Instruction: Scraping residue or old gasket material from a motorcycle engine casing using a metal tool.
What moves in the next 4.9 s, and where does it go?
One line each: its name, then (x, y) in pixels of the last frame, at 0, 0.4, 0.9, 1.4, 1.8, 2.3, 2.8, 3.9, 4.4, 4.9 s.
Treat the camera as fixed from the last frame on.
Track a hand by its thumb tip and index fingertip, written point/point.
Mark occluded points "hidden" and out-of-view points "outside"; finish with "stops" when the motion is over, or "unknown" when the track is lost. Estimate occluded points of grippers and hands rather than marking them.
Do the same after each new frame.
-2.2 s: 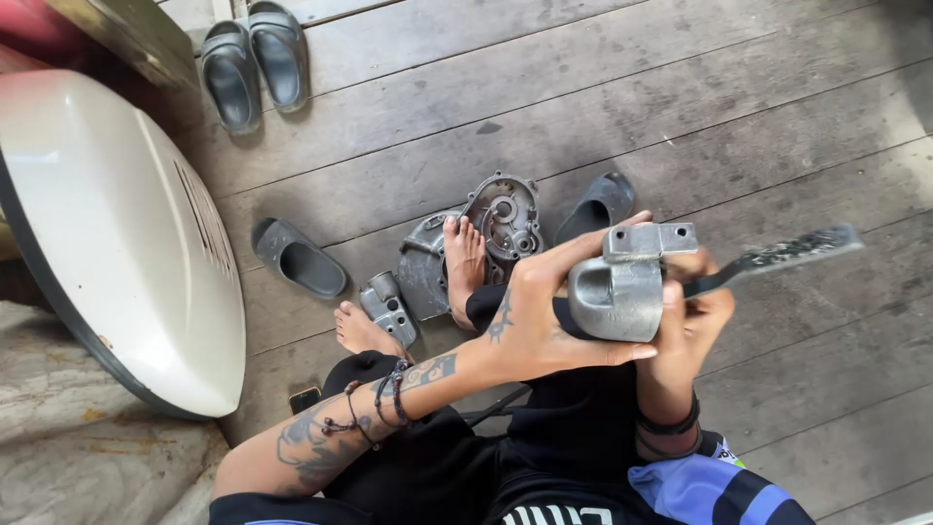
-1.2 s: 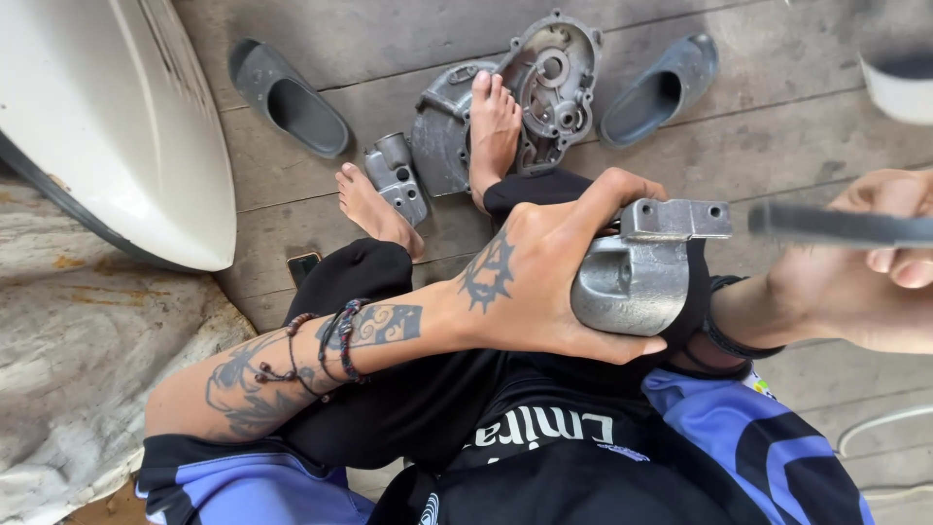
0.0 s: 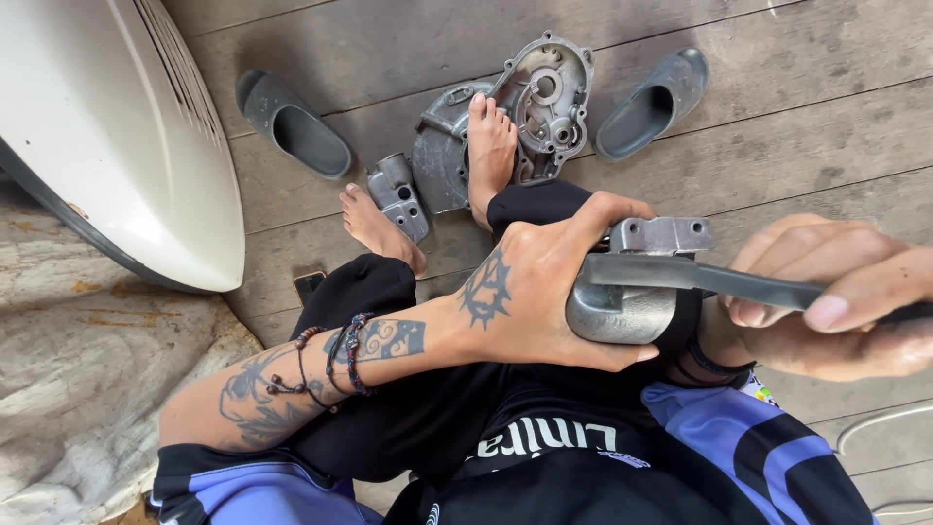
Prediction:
small grey metal engine housing with mounting bracket: (628, 289) (650, 278) (675, 263) (683, 264) (680, 251) (684, 256) (645, 228) (637, 216) stops
dark grey bent-handled scraping brush: (765, 290) (846, 305) (888, 292) (880, 279) (877, 297) (893, 247) (861, 287) (843, 275) (845, 277) (829, 295)
left hand: (654, 353)/(646, 215) (686, 352)/(676, 204) (707, 344)/(706, 189) (706, 338)/(728, 184) (723, 343)/(723, 176) (648, 215)/(716, 198) (637, 168)/(627, 132) (623, 150)/(610, 133) stops
right hand: (932, 342)/(825, 318) outside/(897, 340) outside/(907, 286) outside/(903, 286) outside/(901, 305) outside/(892, 242) (902, 283)/(832, 290) (896, 268)/(833, 273) (896, 273)/(829, 280) (867, 291)/(799, 298)

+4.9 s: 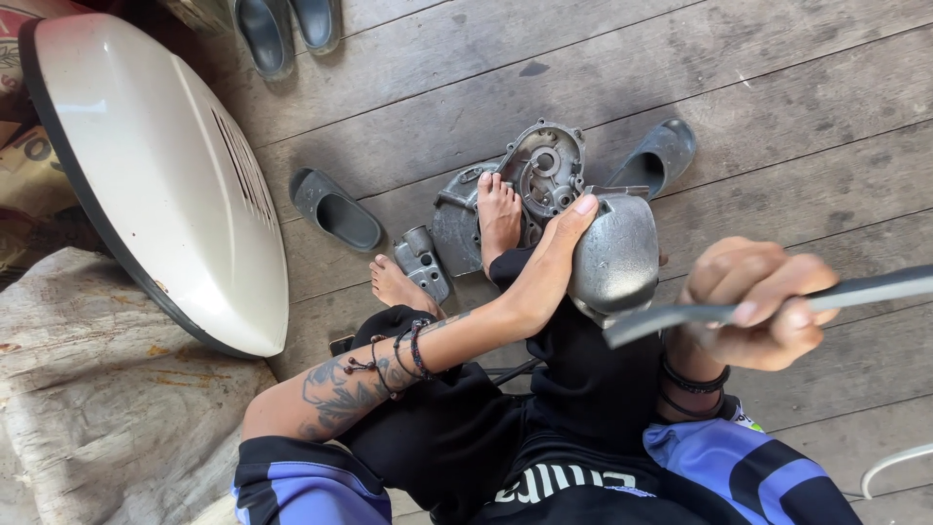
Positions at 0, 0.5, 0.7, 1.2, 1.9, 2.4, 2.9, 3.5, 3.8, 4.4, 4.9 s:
small grey metal engine housing with mounting bracket: (614, 254) (612, 255) (611, 256) (627, 264) (638, 267) stops
dark grey bent-handled scraping brush: (773, 308) (757, 327) (776, 319) (778, 331) (808, 314) (778, 350) (808, 320) (790, 333) (780, 351) (801, 343) (792, 349)
left hand: (583, 202)/(583, 195) (580, 200)/(581, 197) (585, 197)/(634, 222) (630, 228)/(636, 227) (631, 238)/(630, 246) (655, 266)/(662, 258) (656, 271)/(674, 256) (658, 263)/(675, 245) (669, 280)/(685, 254) stops
right hand: (799, 300)/(752, 313) (737, 326)/(701, 338) (777, 312)/(738, 323) (829, 334)/(771, 328) (876, 314)/(821, 311) (828, 352)/(765, 349) (881, 320)/(823, 318) (860, 334)/(795, 329) (833, 351)/(769, 351) (866, 344)/(802, 340) (854, 355)/(791, 346)

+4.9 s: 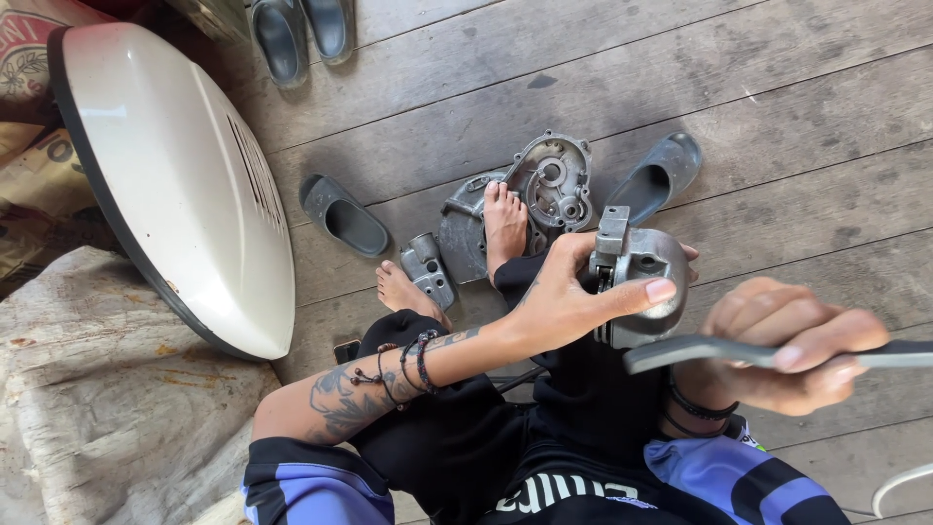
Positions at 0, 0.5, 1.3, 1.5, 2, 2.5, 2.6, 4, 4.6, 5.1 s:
small grey metal engine housing with mounting bracket: (639, 279) (637, 280) (636, 279) (634, 279) (636, 281) (637, 282) (638, 283) (658, 307) (658, 307) (660, 293)
dark grey bent-handled scraping brush: (795, 357) (808, 347) (802, 342) (805, 335) (808, 336) (799, 345) (814, 331) (832, 311) (825, 335) (825, 333)
left hand: (671, 286)/(685, 265) (672, 289)/(685, 265) (669, 286)/(684, 263) (666, 283)/(681, 260) (668, 290)/(683, 267) (670, 292)/(684, 268) (670, 292)/(685, 268) (677, 390)/(703, 303) (678, 402)/(703, 300) (692, 380)/(706, 274)
right hand: (857, 364)/(794, 355) (884, 351)/(820, 346) (870, 345)/(811, 339) (872, 338)/(812, 330) (877, 340)/(820, 337) (868, 351)/(809, 345) (887, 338)/(830, 332) (897, 310)/(845, 303) (900, 335)/(845, 332) (900, 329)/(844, 326)

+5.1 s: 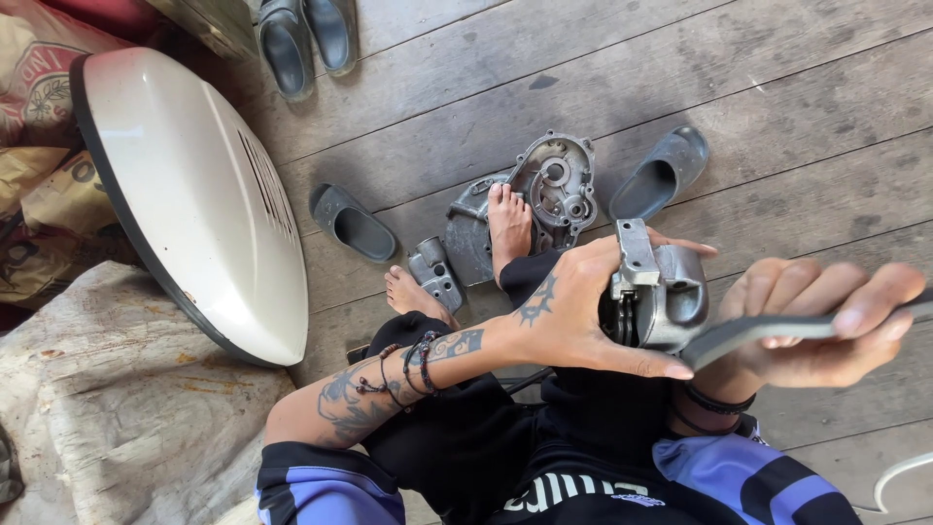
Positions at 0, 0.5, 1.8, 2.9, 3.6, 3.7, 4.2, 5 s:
small grey metal engine housing with mounting bracket: (655, 290) (658, 291) (662, 292) (655, 285) (650, 271) (652, 271) (639, 261) (656, 280)
dark grey bent-handled scraping brush: (828, 327) (826, 329) (803, 347) (823, 318) (799, 316) (798, 332) (798, 327) (816, 345)
left hand: (689, 377)/(702, 269) (687, 376)/(706, 260) (687, 363)/(697, 275) (668, 386)/(698, 248) (635, 250)/(678, 238) (638, 258)/(681, 242) (624, 256)/(661, 239) (654, 275)/(691, 235)
right hand: (905, 320)/(847, 319) (907, 328)/(846, 322) (851, 344)/(793, 348) (889, 317)/(833, 316) (840, 314)/(797, 317) (837, 328)/(783, 335) (840, 329)/(790, 326) (892, 351)/(836, 345)

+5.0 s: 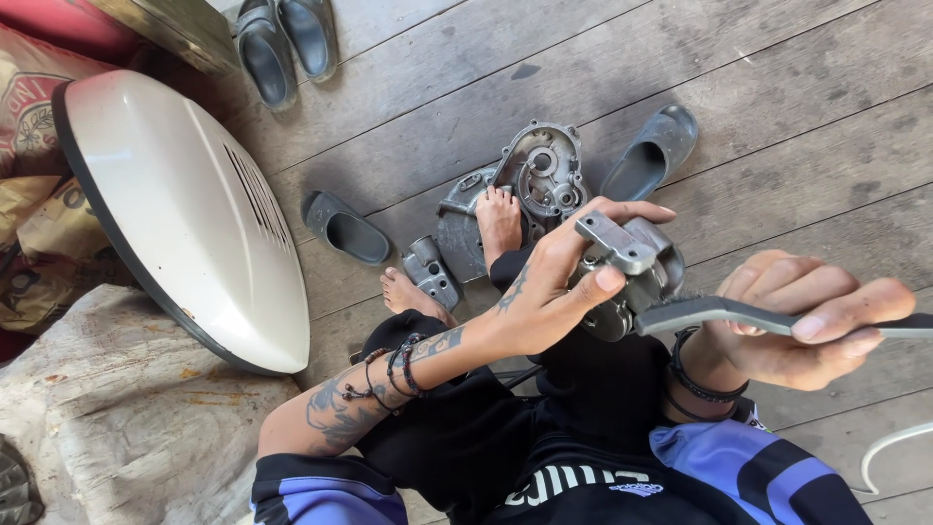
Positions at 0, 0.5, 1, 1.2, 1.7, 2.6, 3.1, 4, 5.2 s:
small grey metal engine housing with mounting bracket: (627, 271) (613, 266) (603, 257) (607, 262) (605, 255) (641, 249) (664, 285) (615, 321) (627, 351)
dark grey bent-handled scraping brush: (799, 325) (788, 308) (716, 316) (733, 314) (799, 317) (677, 325) (691, 362) (680, 437) (673, 411)
left hand: (619, 267)/(662, 221) (608, 258)/(633, 211) (596, 236)/(603, 199) (606, 240)/(616, 201) (601, 232)/(606, 192) (664, 309)/(638, 192) (686, 346)/(673, 187) (595, 279)/(658, 283) (611, 301)/(665, 288)
right hand: (874, 327)/(819, 324) (828, 329)/(805, 306) (705, 332)/(719, 319) (726, 328)/(743, 314) (812, 315)/(811, 307) (680, 342)/(676, 325) (687, 365)/(676, 343) (673, 437)/(678, 407) (667, 397)/(666, 388)

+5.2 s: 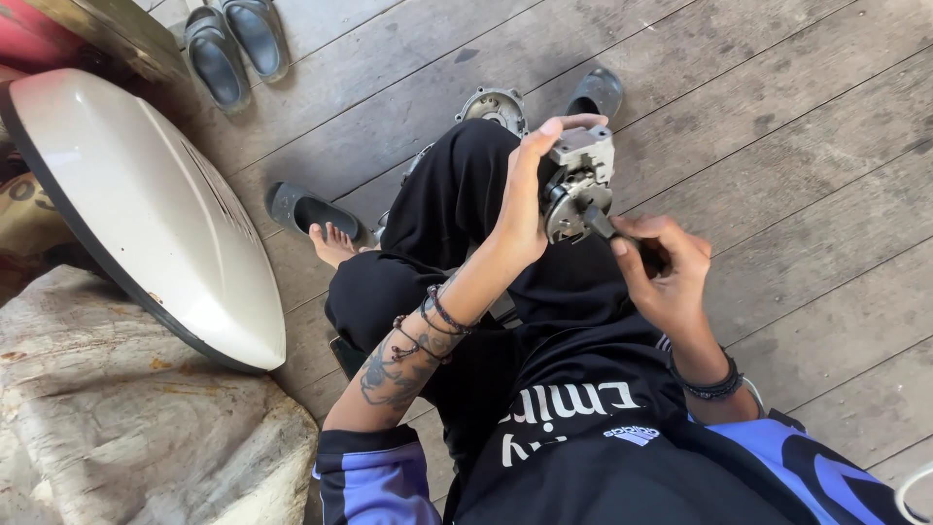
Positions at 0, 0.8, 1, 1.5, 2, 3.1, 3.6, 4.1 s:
small grey metal engine housing with mounting bracket: (579, 182) (561, 150) (543, 146) (541, 150) (554, 142) (572, 144) stops
dark grey bent-handled scraping brush: (627, 242) (623, 221) (619, 239) (638, 197) (623, 210) (605, 208) (594, 204) (605, 184)
left hand: (558, 129)/(599, 122) (510, 81)/(585, 98) (475, 76)/(574, 97) (482, 83)/(573, 112) (538, 86)/(532, 126) (610, 124)/(591, 96) (588, 107)/(576, 84) (586, 116)/(580, 105)
right hand: (620, 230)/(618, 225) (598, 223)/(566, 241) (600, 201)/(597, 187) (637, 159)/(626, 150) (631, 212)/(633, 182) (608, 210)/(613, 188) (596, 209)/(604, 185) (613, 186)/(614, 153)

